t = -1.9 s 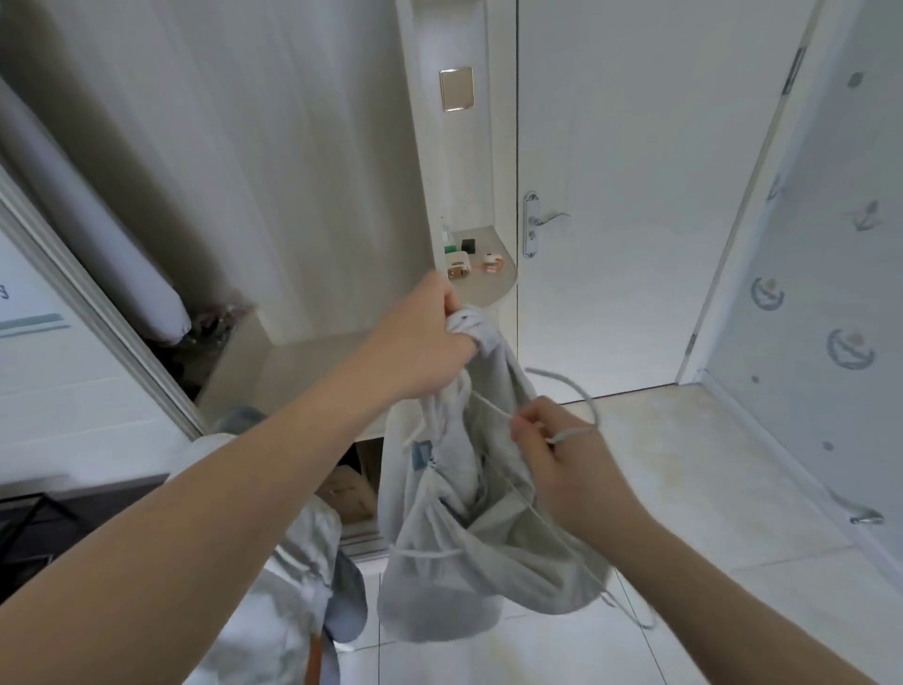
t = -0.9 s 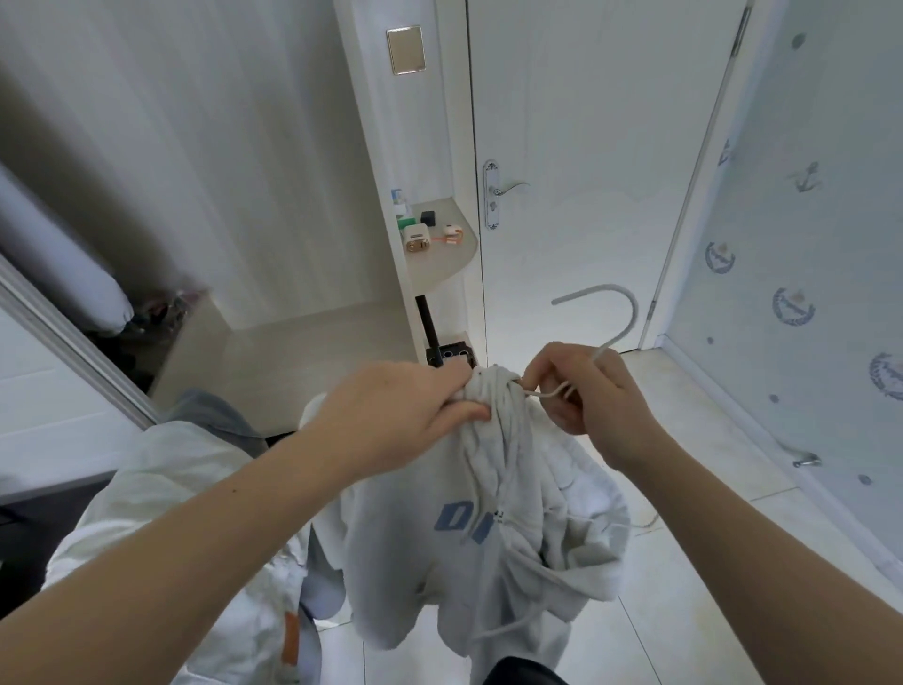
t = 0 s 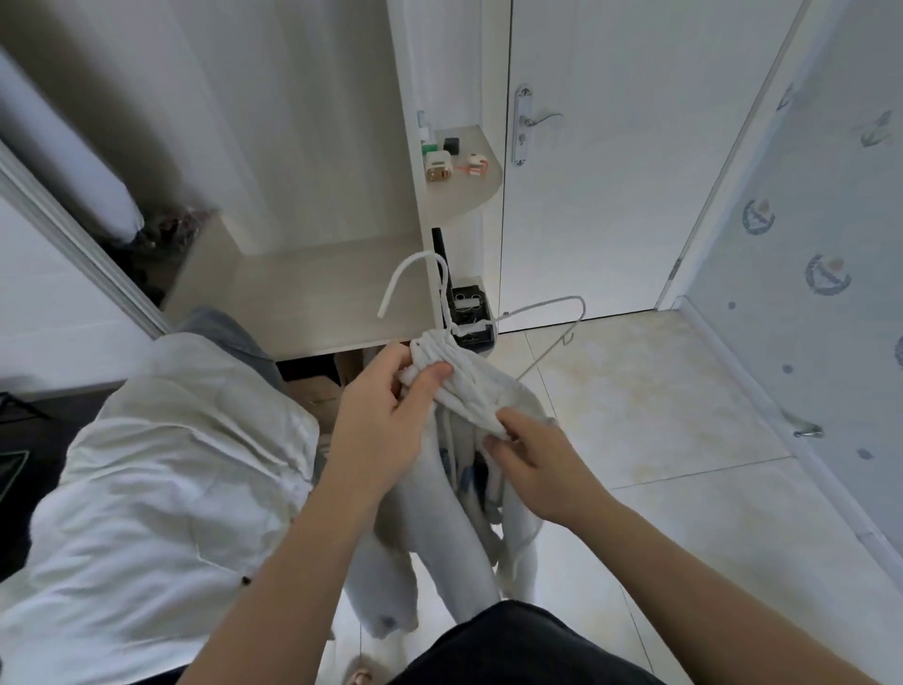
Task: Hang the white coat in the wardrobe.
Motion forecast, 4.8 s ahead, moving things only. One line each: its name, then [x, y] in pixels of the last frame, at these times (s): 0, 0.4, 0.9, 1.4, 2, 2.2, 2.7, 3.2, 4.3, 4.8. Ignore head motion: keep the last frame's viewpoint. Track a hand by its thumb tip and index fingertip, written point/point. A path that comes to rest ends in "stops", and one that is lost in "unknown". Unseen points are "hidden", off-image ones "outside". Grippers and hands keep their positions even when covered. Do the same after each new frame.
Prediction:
white zip hoodie with blue letters: [451, 473] [445, 511] [432, 515] [472, 502] [493, 505] [490, 505] [493, 481] [474, 487] [467, 465] [464, 470]
white wire hanger: [459, 333] [433, 371] [405, 412] [481, 396] [489, 374] [477, 381] [504, 378] [484, 353] [442, 330] [489, 327]
left hand: [441, 365]/[428, 383] [420, 401]/[403, 403] [375, 440]/[350, 460] [451, 424]/[432, 450] [459, 381]/[442, 399] [428, 377]/[421, 388] [419, 375]/[420, 385] [437, 390]/[418, 402] [393, 350]/[369, 385] [363, 315]/[345, 363]
right hand: [488, 436]/[497, 452] [493, 521]/[505, 506] [584, 443]/[569, 434] [514, 405]/[493, 401] [482, 397]/[493, 413] [472, 411]/[485, 413] [475, 384]/[513, 417] [462, 360]/[499, 393] [525, 404]/[481, 349] [504, 342]/[548, 358]

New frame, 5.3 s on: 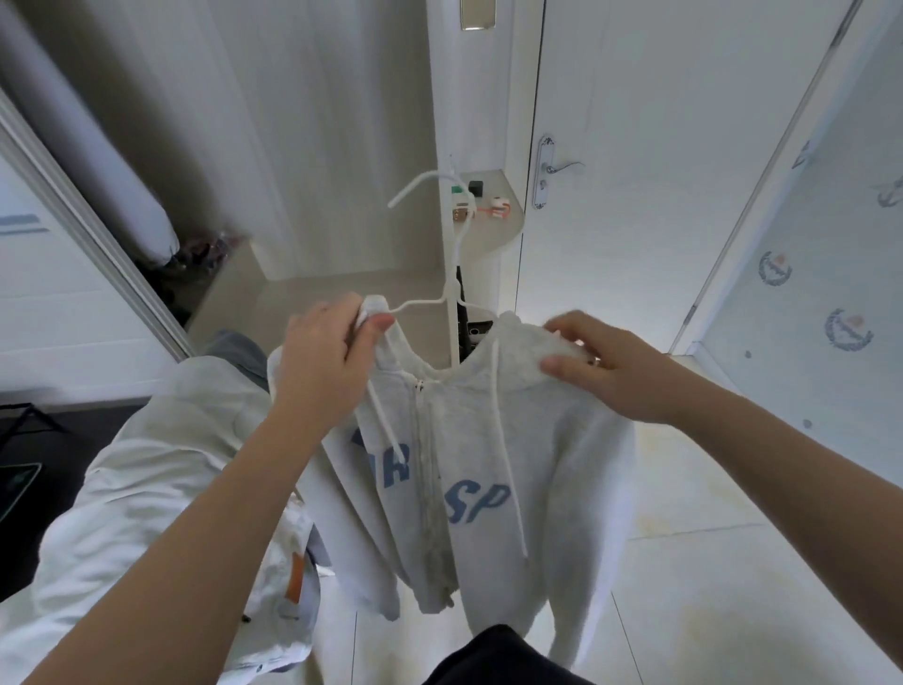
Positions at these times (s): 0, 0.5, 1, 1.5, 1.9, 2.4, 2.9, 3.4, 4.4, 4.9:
white zip hoodie with blue letters: [473, 473] [428, 363] [333, 158] [281, 14] outside outside outside outside outside outside
white wire hanger: [451, 299] [394, 151] outside outside outside outside outside outside outside outside
left hand: [384, 309]/[356, 343] [334, 173]/[316, 205] outside outside outside outside outside outside outside outside
right hand: [541, 354]/[539, 346] [498, 197]/[535, 230] outside/[420, 23] outside outside outside outside outside outside outside

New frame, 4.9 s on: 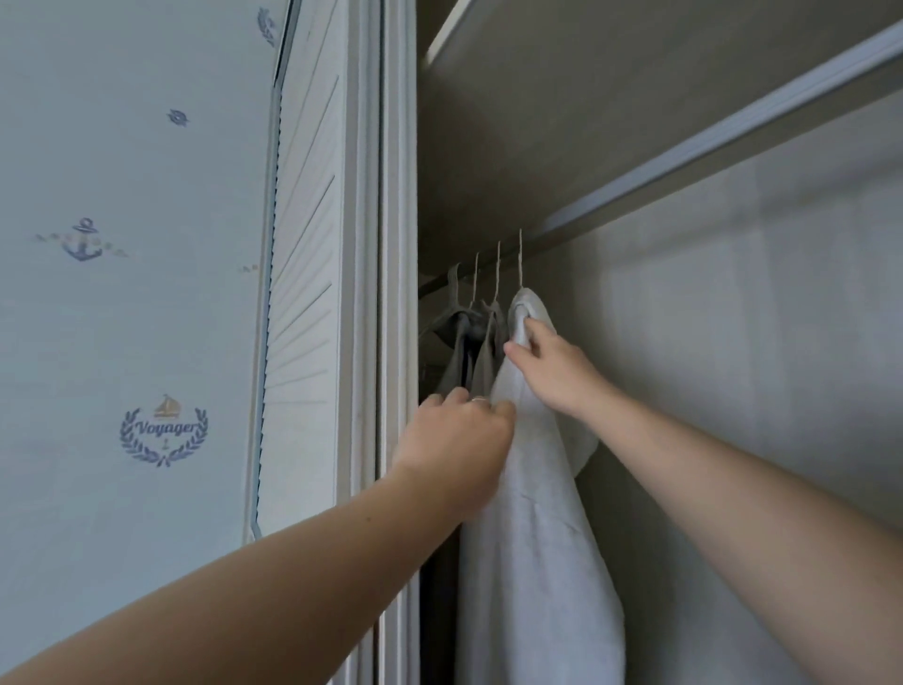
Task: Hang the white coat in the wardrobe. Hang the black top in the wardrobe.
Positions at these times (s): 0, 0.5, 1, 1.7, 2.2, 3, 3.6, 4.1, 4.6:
white zip hoodie with blue letters: [539, 508] outside hidden hidden hidden hidden hidden hidden hidden
white wire hanger: [522, 287] [409, 238] hidden hidden hidden hidden hidden hidden hidden
left hand: [481, 444]/[492, 419] outside/[59, 515] unknown
right hand: [506, 341]/[522, 318] [194, 511]/[277, 383] unknown

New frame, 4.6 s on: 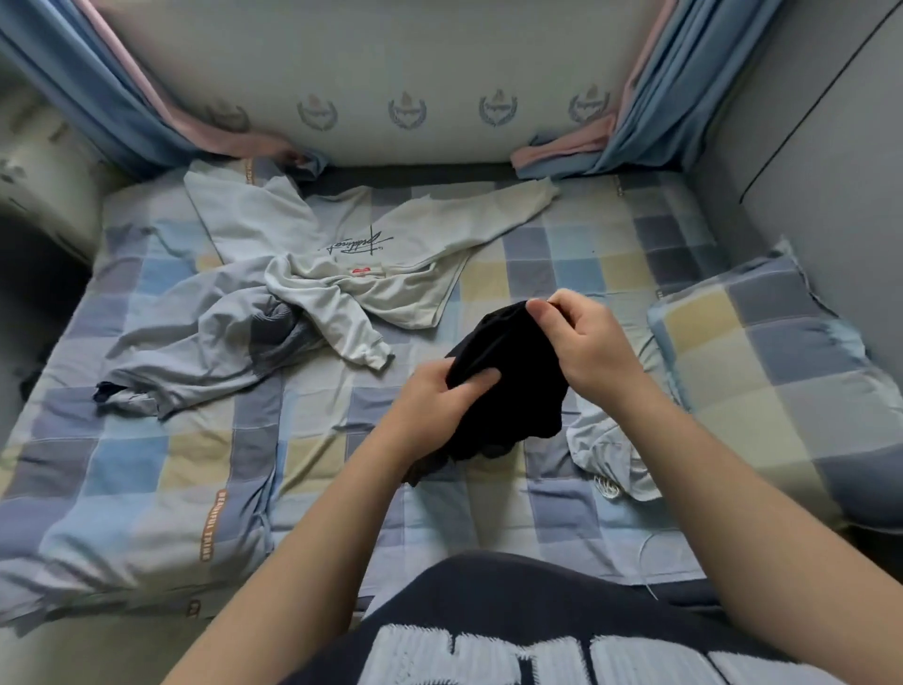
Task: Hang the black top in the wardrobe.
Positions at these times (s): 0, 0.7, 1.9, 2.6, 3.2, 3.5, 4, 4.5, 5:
black long-sleeved top: [508, 388] [484, 355] [489, 392] [467, 411] [534, 400] [482, 409] [497, 402] [542, 430] [514, 387]
left hand: [497, 374]/[494, 390] [543, 335]/[536, 310] [490, 329]/[503, 328] [484, 319]/[474, 332] [563, 389]/[556, 392] [489, 322]/[499, 336] [470, 308]/[491, 314] [567, 422]/[559, 389] [464, 308]/[483, 317]
right hand: [526, 301]/[542, 330] [563, 312]/[532, 298] [499, 285]/[488, 248] [534, 391]/[543, 415] [626, 255]/[591, 277] [561, 470]/[582, 366] [609, 411]/[602, 425] [616, 301]/[597, 332] [647, 340]/[682, 364]

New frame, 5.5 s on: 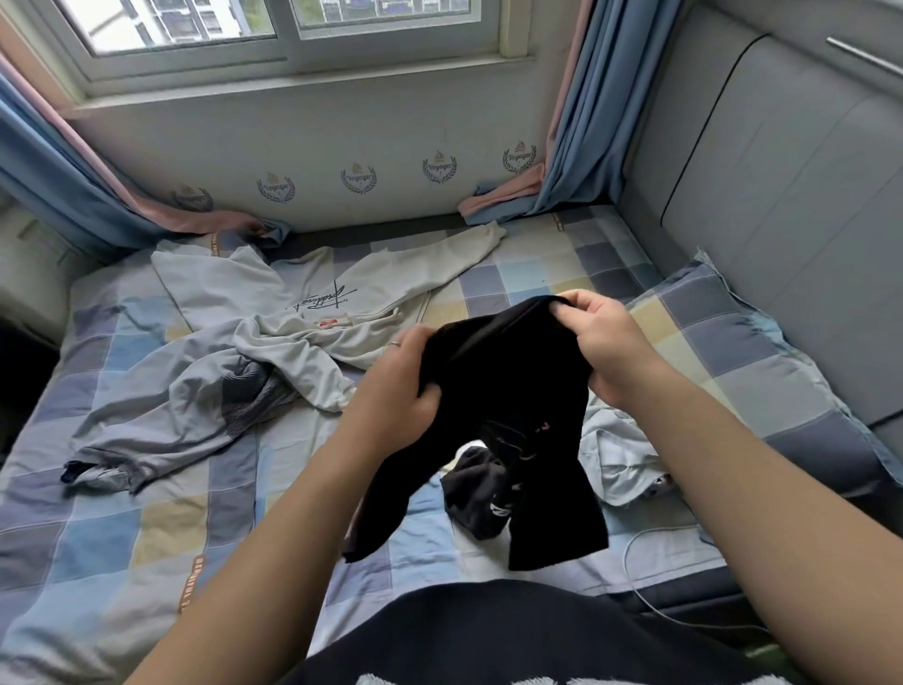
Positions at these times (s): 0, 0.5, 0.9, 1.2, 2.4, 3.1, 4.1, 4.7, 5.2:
black long-sleeved top: [501, 417] [498, 461] [462, 462] [481, 450] [505, 433] [504, 446] [511, 462] [472, 453] [510, 476]
left hand: [433, 382]/[444, 341] [417, 370]/[428, 365] [440, 362]/[461, 356] [399, 363]/[395, 357] [447, 335]/[445, 318] [472, 361]/[488, 358] [513, 449]/[513, 442] [446, 365]/[450, 368] [521, 443]/[517, 406]
right hand: [546, 305]/[541, 311] [529, 375]/[534, 363] [473, 423]/[476, 425] [527, 377]/[519, 389] [551, 394]/[546, 415] [536, 354]/[529, 348] [528, 310]/[510, 314] [546, 475]/[525, 456] [497, 352]/[501, 371]

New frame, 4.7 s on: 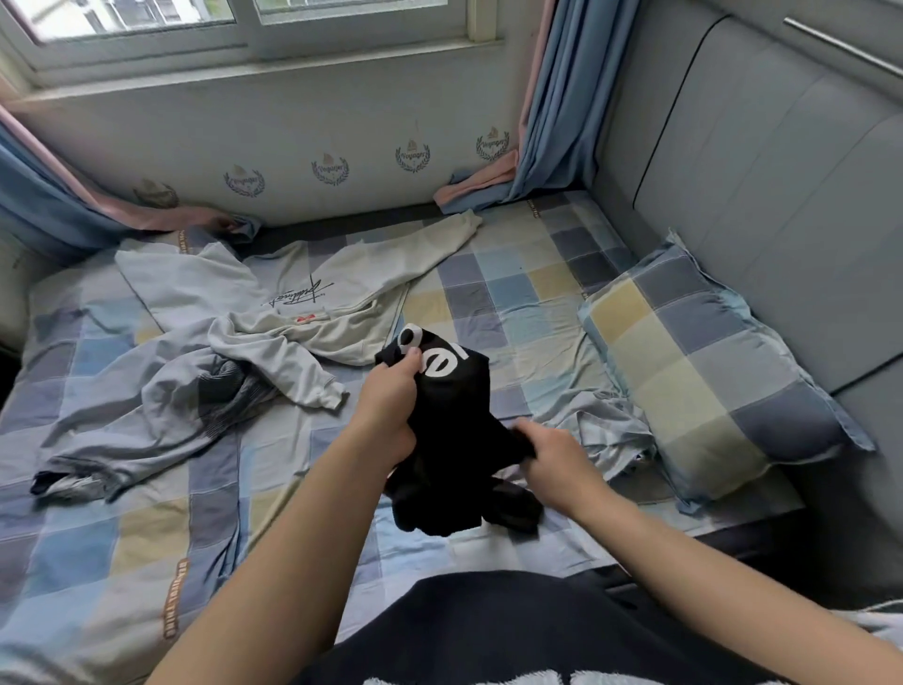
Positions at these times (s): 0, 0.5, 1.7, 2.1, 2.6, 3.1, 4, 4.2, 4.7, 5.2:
black long-sleeved top: [451, 438] [488, 457] [452, 428] [463, 452] [447, 494] outside hidden hidden hidden hidden
left hand: [422, 351]/[427, 355] [499, 424]/[494, 388] [426, 347]/[445, 346] [410, 430]/[401, 423] [404, 426]/[394, 428] [383, 537]/[399, 559] unknown
right hand: [525, 455]/[504, 438] [470, 335]/[475, 353] [482, 422]/[473, 418] [482, 354]/[460, 353] [491, 426]/[472, 419] outside unknown

